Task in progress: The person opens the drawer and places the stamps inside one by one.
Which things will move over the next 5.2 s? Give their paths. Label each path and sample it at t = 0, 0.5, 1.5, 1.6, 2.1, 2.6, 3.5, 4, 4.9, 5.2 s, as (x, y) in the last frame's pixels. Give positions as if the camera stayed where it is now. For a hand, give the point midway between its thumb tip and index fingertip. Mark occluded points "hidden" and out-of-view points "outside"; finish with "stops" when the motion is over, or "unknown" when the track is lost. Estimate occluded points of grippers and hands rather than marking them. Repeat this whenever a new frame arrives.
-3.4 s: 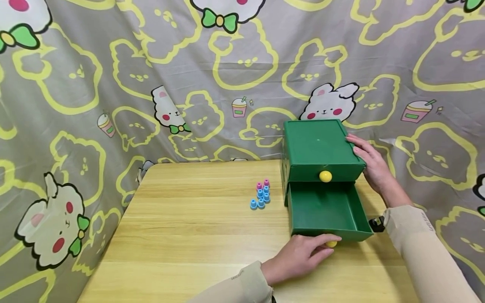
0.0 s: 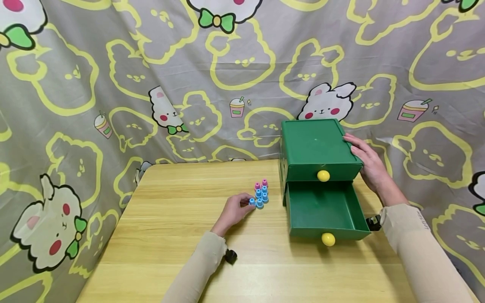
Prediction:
small blue stamp: (252, 202) (252, 199) (262, 194) (264, 194) (276, 195) (288, 192) (320, 192) (331, 192) (340, 197) (340, 200)
left hand: (256, 204) (255, 202) (265, 196) (267, 196) (281, 197) (294, 193) (326, 193) (338, 194) (347, 200) (348, 203)

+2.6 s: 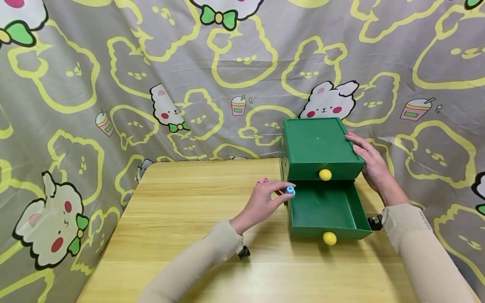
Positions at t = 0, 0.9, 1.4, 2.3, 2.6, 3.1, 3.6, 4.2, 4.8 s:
small blue stamp: (290, 191) (322, 191) (333, 191) (342, 197) (342, 199) (340, 201) (337, 202) stops
left hand: (296, 192) (328, 193) (340, 193) (349, 200) (349, 202) (346, 205) (343, 206) (343, 205) (352, 204)

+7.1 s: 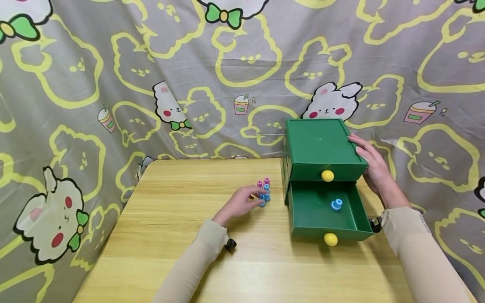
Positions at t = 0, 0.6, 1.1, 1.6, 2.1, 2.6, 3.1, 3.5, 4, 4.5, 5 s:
small blue stamp: (262, 201) (261, 202) (261, 202) (261, 202) (264, 197) (271, 193) (285, 192) (289, 191) (304, 193) (320, 197) (326, 200)
left hand: (267, 198) (266, 203) (265, 203) (266, 203) (268, 197) (275, 193) (290, 192) (294, 192) (310, 194) (325, 198) (332, 202)

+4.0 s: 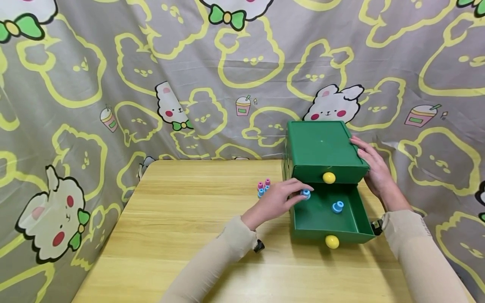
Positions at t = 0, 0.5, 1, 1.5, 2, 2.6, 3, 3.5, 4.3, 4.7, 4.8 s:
small blue stamp: (305, 194) (321, 199) (327, 201) stops
left hand: (312, 196) (326, 200) (334, 203) (334, 204) (332, 204) (332, 205) (334, 202) (316, 190) (264, 184) (263, 190) (263, 191)

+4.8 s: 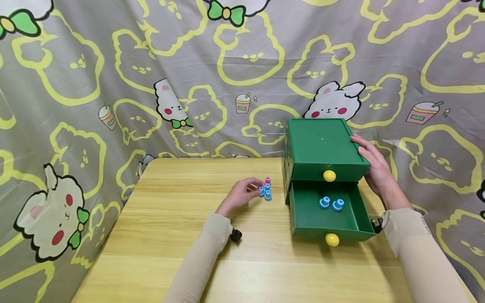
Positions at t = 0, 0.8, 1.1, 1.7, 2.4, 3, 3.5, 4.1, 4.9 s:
small blue stamp: (262, 191) (261, 192) (261, 191) (260, 185) (262, 180) (271, 180) (291, 183) (310, 190) (315, 196)
left hand: (263, 189) (264, 191) (263, 191) (263, 186) (264, 179) (274, 178) (295, 182) (314, 191) (320, 195)

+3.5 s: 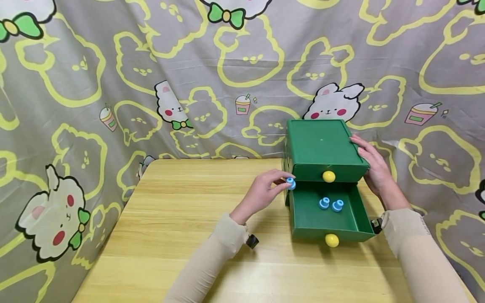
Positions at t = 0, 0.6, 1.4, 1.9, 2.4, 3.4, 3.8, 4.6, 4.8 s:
small blue stamp: (290, 183) (310, 191) (315, 196) (313, 201) stops
left hand: (294, 183) (314, 192) (319, 196) (318, 200) (317, 201) (303, 180) (281, 174) (273, 194) (272, 196)

